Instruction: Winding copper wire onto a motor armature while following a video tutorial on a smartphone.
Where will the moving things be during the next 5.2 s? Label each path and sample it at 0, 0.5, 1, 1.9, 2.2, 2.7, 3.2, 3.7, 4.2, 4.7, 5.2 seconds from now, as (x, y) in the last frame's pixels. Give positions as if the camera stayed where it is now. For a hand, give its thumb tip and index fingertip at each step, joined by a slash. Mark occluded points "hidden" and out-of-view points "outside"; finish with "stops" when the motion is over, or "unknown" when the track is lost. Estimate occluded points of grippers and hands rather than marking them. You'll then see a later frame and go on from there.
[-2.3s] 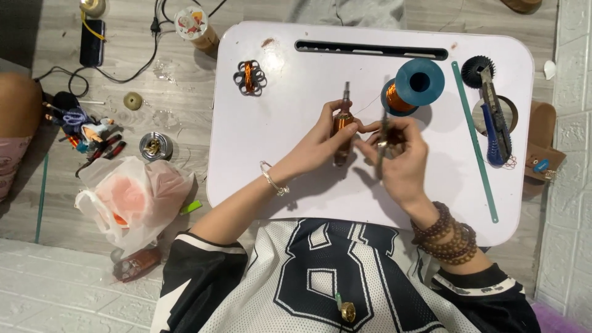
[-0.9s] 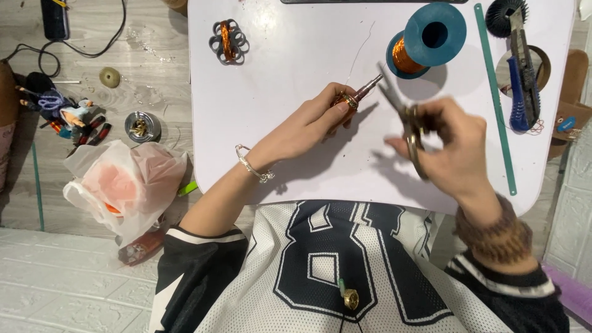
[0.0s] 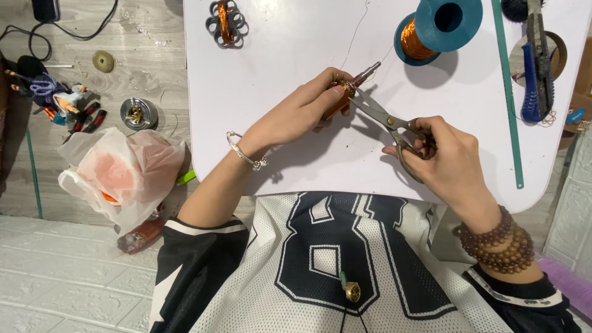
copper-wound motor armature: (339, 98) (338, 102) (337, 102) (339, 99) (342, 105) (345, 108) (343, 105) (348, 97) (355, 100) (346, 99) (334, 91)
metal scissors: (393, 124) (398, 116) (399, 115) (396, 118) (397, 114) (391, 110) (389, 110) (419, 102) (435, 107) (426, 108) (426, 108)
left hand: (344, 88)/(357, 91) (342, 90)/(355, 97) (342, 90)/(354, 97) (344, 88)/(358, 88) (345, 92)/(363, 87) (345, 78)/(377, 91) (341, 69)/(375, 89) (356, 92)/(370, 85) (370, 88)/(377, 88) (360, 87)/(363, 87) (351, 87)/(360, 88)
right hand: (388, 154)/(414, 128) (399, 142)/(427, 121) (402, 141)/(430, 118) (391, 141)/(422, 129) (390, 137)/(423, 116) (384, 132)/(420, 111) (382, 134)/(423, 120) (408, 134)/(438, 115) (437, 132)/(462, 112) (551, 173)/(575, 179) (511, 179)/(533, 185)

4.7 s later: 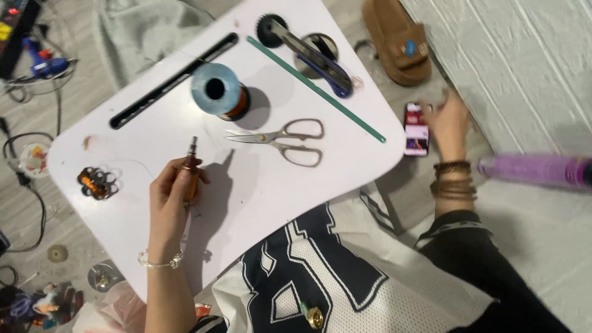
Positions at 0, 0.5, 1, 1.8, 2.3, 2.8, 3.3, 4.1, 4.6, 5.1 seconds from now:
copper-wound motor armature: (190, 181) (172, 186) (166, 185) (147, 184) (154, 183) (160, 184) (162, 183) (159, 187) (155, 193) (150, 191)
left hand: (188, 170)/(201, 163) (175, 178)/(194, 167) (128, 179)/(185, 158) (118, 195)/(145, 151) (132, 186)/(153, 153) (144, 183)/(157, 153) (149, 184)/(161, 154) (151, 188)/(157, 162) (148, 192)/(154, 163) (142, 190)/(143, 162)
right hand: (421, 102)/(441, 94) (413, 120)/(433, 112) (423, 119)/(432, 115) (410, 118)/(432, 119) (412, 116)/(430, 120) (420, 114)/(434, 116) (448, 100)/(454, 103) (175, 177)/(162, 179) (161, 187)/(152, 189) (162, 184)/(156, 186)

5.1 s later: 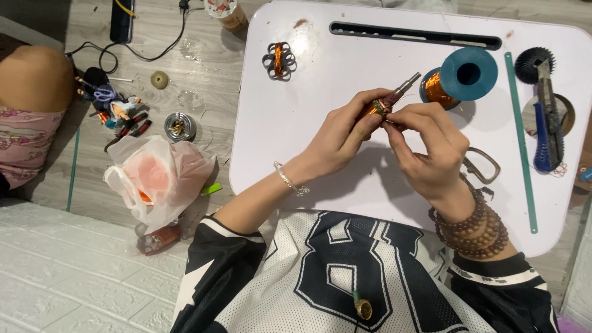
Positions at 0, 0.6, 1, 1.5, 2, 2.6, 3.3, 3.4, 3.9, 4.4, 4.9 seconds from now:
copper-wound motor armature: (374, 113) (374, 115) (371, 114) (372, 114) (374, 118) (378, 123) (381, 132) stops
left hand: (375, 108)/(391, 86) (376, 110)/(392, 86) (375, 111)/(390, 87) (373, 115)/(389, 91) (371, 113)/(389, 95) (375, 115)/(396, 104) (379, 117)/(402, 111) (379, 119)/(402, 112) stops
right hand: (389, 116)/(390, 114) (386, 120)/(389, 117) (378, 121)/(382, 120) (376, 123)/(377, 119) (414, 112)/(409, 92) (436, 100)/(446, 92) (442, 120)/(431, 128) (440, 122)/(429, 129) (431, 119)/(421, 129) (432, 114)/(419, 128) (429, 118)/(418, 129)

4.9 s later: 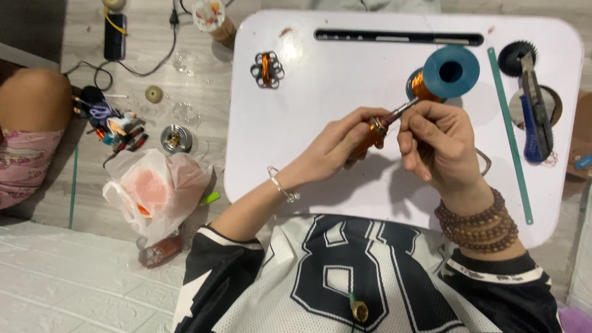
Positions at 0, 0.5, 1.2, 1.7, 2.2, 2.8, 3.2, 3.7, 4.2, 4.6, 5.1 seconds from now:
copper-wound motor armature: (367, 137) (368, 137) (369, 134) (371, 138) (368, 141) (365, 144) (364, 144) (365, 147) stops
left hand: (364, 124)/(388, 117) (365, 127)/(388, 118) (365, 123)/(389, 115) (371, 128)/(394, 121) (364, 121)/(394, 125) (362, 123)/(393, 129) (363, 123)/(392, 133) (367, 128)/(393, 139) stops
right hand: (414, 117)/(404, 128) (413, 117)/(402, 131) (392, 131)/(397, 121) (396, 135)/(399, 128) (384, 138)/(391, 130) (386, 143)/(387, 132) (392, 142)/(397, 132) (392, 148)/(395, 138) (389, 149)/(392, 141) (388, 147)/(390, 136) (391, 139)/(395, 137)

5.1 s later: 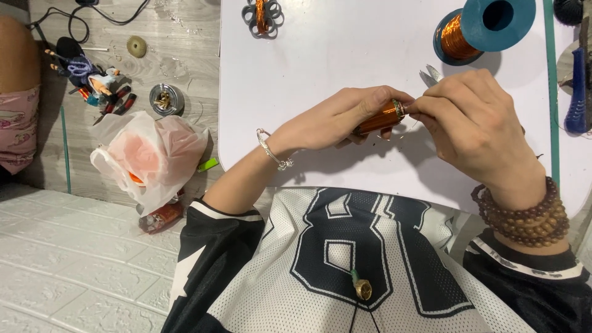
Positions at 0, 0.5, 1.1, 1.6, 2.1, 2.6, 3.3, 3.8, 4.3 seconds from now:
left hand: (386, 92)/(415, 105) (383, 92)/(416, 106) (386, 92)/(414, 107) (387, 92)/(417, 108) (387, 94)/(416, 109) (388, 90)/(408, 115) (388, 91)/(412, 104) (388, 89)/(411, 106) (378, 78)/(415, 95)
right hand: (413, 105)/(418, 101) (406, 111)/(414, 98) (405, 111)/(407, 106) (403, 114)/(412, 105) (408, 112)/(411, 106) (408, 119)/(407, 93) (415, 95)/(414, 97) (399, 111)/(409, 98) (401, 108)/(407, 103)

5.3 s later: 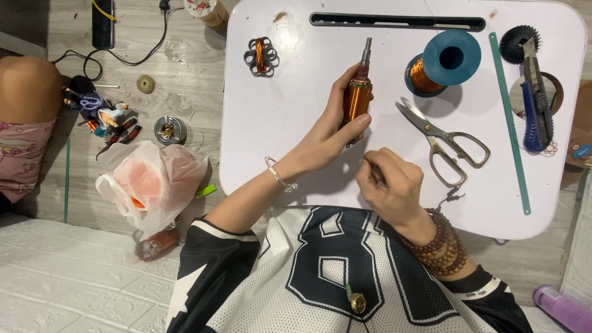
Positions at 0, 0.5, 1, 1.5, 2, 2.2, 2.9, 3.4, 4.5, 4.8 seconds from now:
copper-wound motor armature: (357, 102) (356, 101) (358, 105) (358, 107) (356, 106) (355, 106) (352, 102) (349, 103) (347, 100) (341, 93)
left hand: (368, 117)/(360, 60) (357, 109)/(359, 62) (359, 117)/(359, 70) (358, 117)/(359, 74) (361, 113)/(364, 80) (361, 108)/(367, 81) (355, 104)/(365, 79) (356, 103)/(363, 80) (362, 103)/(363, 75) (328, 76)/(347, 67)
right hand: (365, 158)/(361, 164) (358, 150)/(356, 144) (363, 140)/(348, 143) (361, 149)/(347, 151) (365, 151)/(353, 148) (361, 153)/(348, 151) (355, 151)/(343, 148) (348, 154)/(339, 151) (342, 158)/(335, 158) (343, 155)/(337, 154)

